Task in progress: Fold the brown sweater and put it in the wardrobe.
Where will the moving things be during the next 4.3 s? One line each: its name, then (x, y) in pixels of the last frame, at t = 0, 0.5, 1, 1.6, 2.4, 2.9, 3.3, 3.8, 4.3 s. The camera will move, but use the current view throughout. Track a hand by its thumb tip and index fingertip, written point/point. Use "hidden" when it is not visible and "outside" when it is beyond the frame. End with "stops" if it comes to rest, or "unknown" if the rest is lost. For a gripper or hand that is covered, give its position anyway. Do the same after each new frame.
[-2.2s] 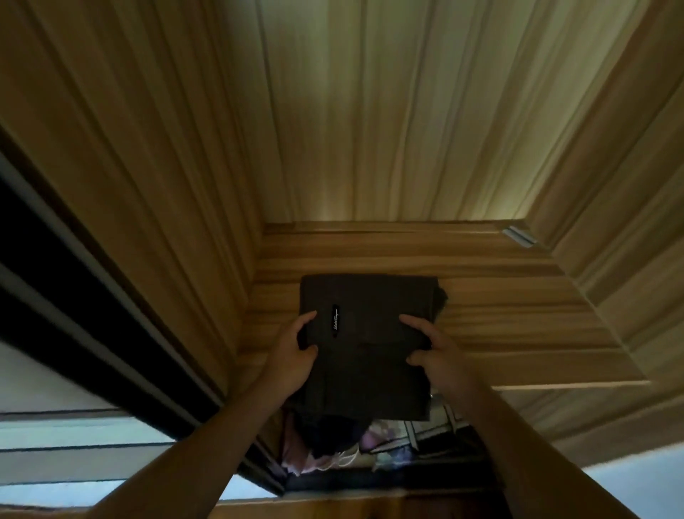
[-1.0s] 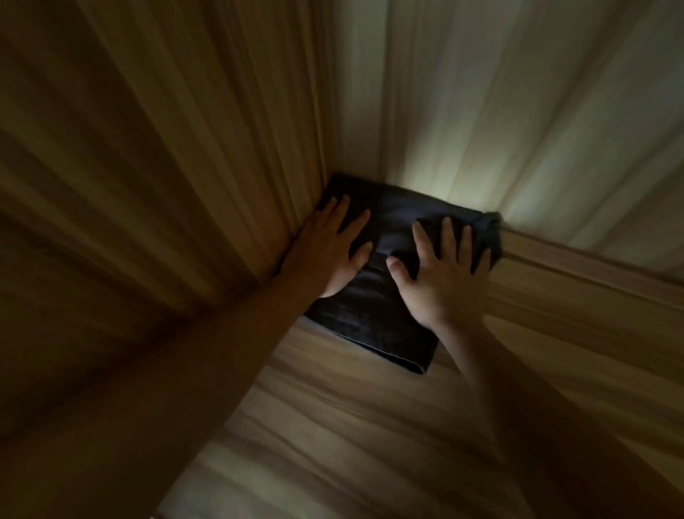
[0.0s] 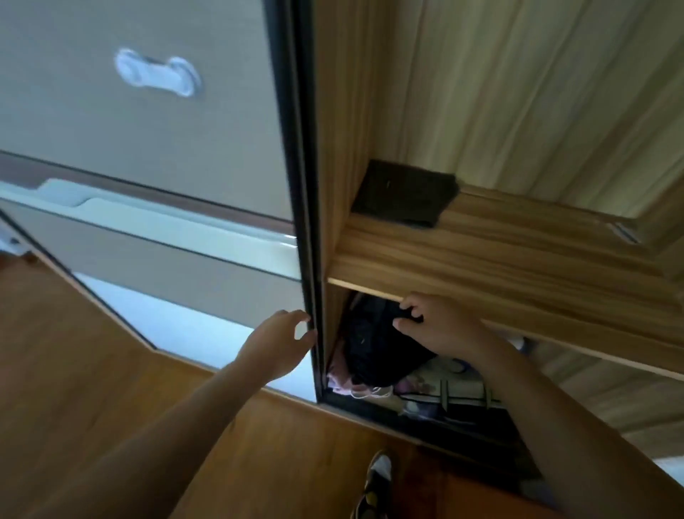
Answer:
left hand: (315, 330)/(309, 317) outside outside outside outside outside unknown
right hand: (393, 318)/(399, 305) (8, 451)/(46, 411) outside outside outside outside unknown

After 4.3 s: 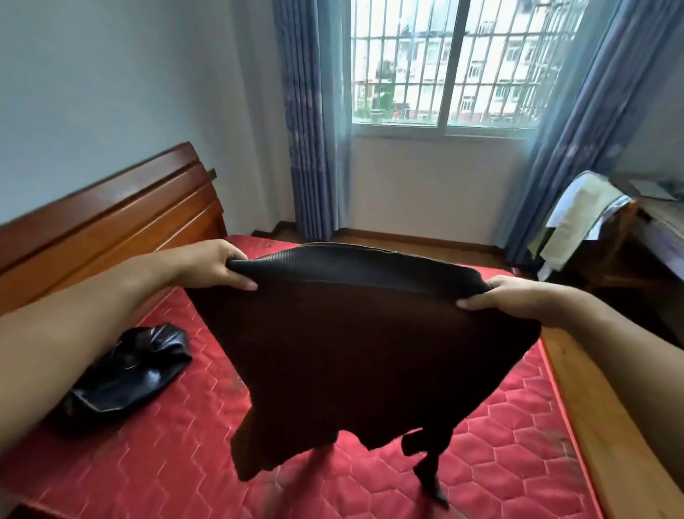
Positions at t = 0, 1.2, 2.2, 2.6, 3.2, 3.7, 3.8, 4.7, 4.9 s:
brown sweater with gray trim: (358, 348) (348, 352) (352, 463) (352, 463) (352, 463) (336, 457) (330, 451) stops
left hand: (256, 291)/(251, 287) (258, 342)/(265, 335) (328, 403)/(331, 392) (337, 388)/(338, 376) (331, 361)/(332, 349) (373, 401)/(374, 384) (373, 400)/(373, 383) (353, 376)/(361, 379) (358, 403)/(361, 414)
right hand: (459, 310)/(461, 314) (406, 366)/(403, 359) (362, 409)/(361, 392) (359, 386)/(367, 375) (366, 372)/(372, 360) (410, 369)/(418, 379) (409, 371)/(408, 380) (386, 437)/(383, 437) (394, 458)/(390, 454)

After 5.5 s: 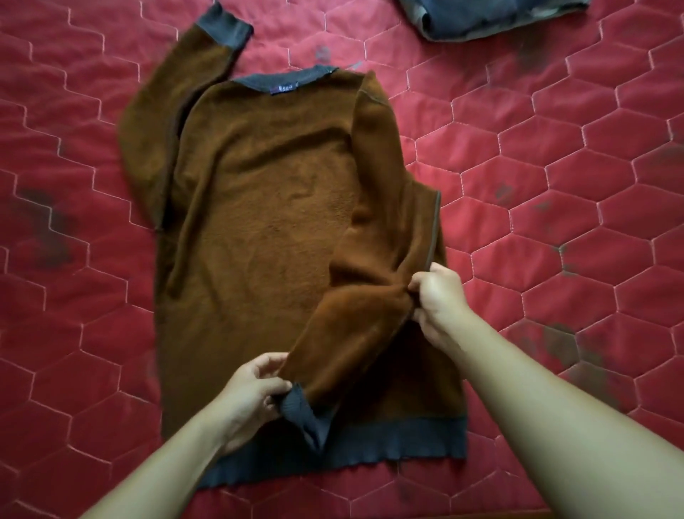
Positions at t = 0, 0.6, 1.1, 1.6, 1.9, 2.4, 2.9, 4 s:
brown sweater with gray trim: (299, 268) (304, 269) (307, 258) (307, 255) (307, 252) (299, 257) (299, 257) (272, 245)
left hand: (291, 393)/(300, 366) (341, 175)/(324, 169) (355, 150)/(337, 123) (332, 363)/(336, 346) (332, 396)/(335, 386) (290, 353)/(284, 313) (199, 270)/(191, 242) (134, 202)/(120, 204)
right hand: (412, 292)/(404, 277) (407, 194)/(386, 213) (418, 191)/(402, 193) (388, 357)/(381, 350) (393, 384)/(392, 384) (336, 355)/(353, 311) (240, 247)/(245, 214) (136, 114)/(138, 104)

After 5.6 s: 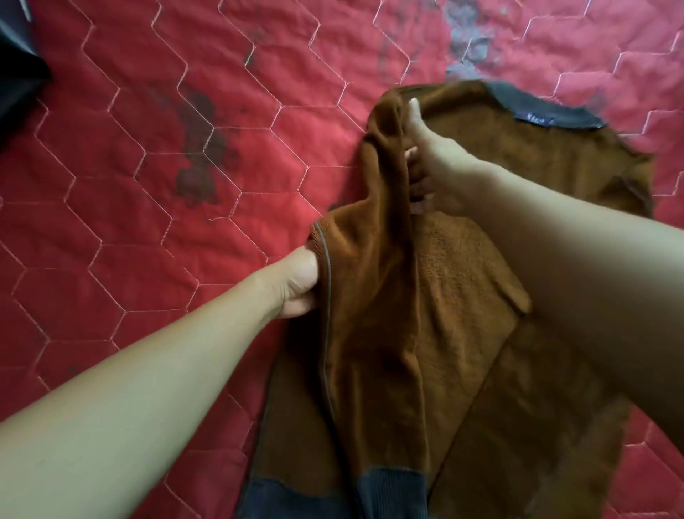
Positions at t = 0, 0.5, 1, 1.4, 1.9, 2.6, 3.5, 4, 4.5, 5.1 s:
brown sweater with gray trim: (460, 305) (460, 308) (457, 312) (461, 318) (465, 305) (464, 305) (464, 305) (464, 305) (469, 309) (502, 258)
right hand: (405, 100)/(390, 159) (388, 215)/(383, 229) (412, 424)/(406, 408) (410, 471)/(405, 437) (407, 455)/(428, 438) (367, 170)/(394, 132) (570, 260)/(611, 230) (439, 507)/(447, 447) outside/(453, 516) outside

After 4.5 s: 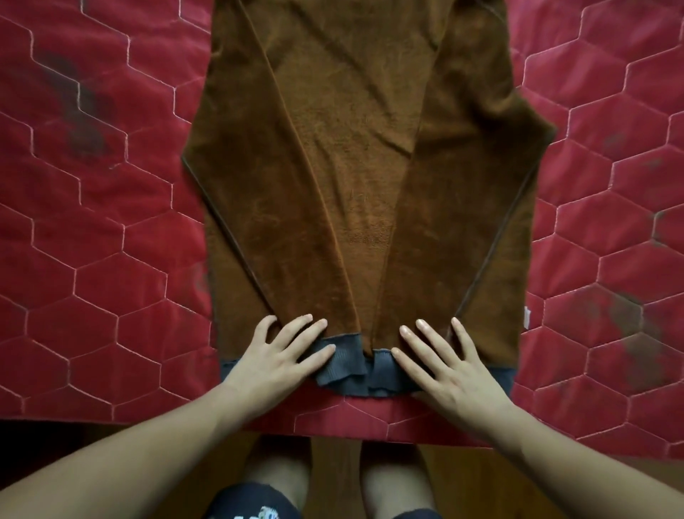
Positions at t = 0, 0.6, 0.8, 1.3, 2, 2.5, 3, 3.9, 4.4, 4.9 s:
brown sweater with gray trim: (369, 171) (380, 110) (375, 82) (370, 114) (362, 232) (360, 231) (360, 229) (361, 207) stops
left hand: (292, 372)/(321, 341) outside (304, 32)/outside (277, 201)/(318, 163) (318, 165)/(316, 114) (331, 175)/(337, 135) (320, 158)/(323, 147) (309, 245)/(316, 204) (284, 253)/(269, 205) (260, 223)/(252, 205)
right hand: (422, 387)/(402, 345) (513, 17)/outside outside (431, 204)/(407, 155) (411, 175)/(415, 121) (417, 172)/(408, 148) (418, 175)/(426, 158) (368, 235)/(373, 190) (391, 261)/(406, 211) (371, 246)/(378, 204)

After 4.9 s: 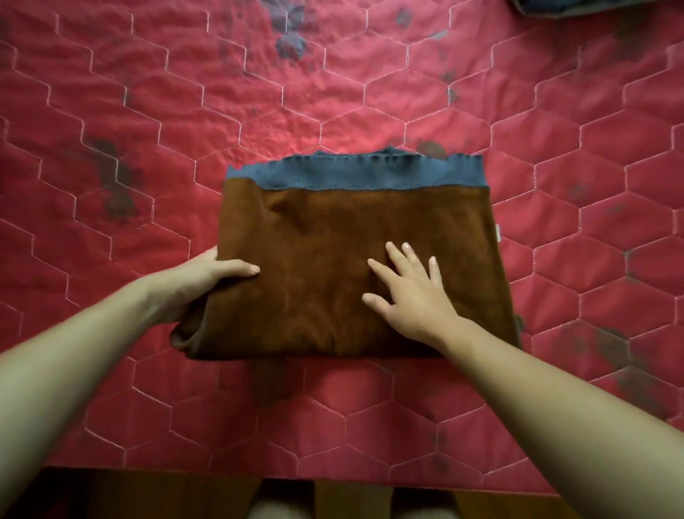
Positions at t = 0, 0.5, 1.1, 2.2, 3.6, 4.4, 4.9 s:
brown sweater with gray trim: (353, 260) (423, 255) (419, 254) (419, 254) hidden hidden hidden
left hand: (264, 276)/(258, 259) (465, 294)/(449, 261) (443, 326)/(438, 282) (399, 326)/(387, 284) unknown
right hand: (363, 292)/(369, 253) (482, 297)/(495, 277) (440, 243)/(448, 204) (460, 299)/(474, 257) unknown

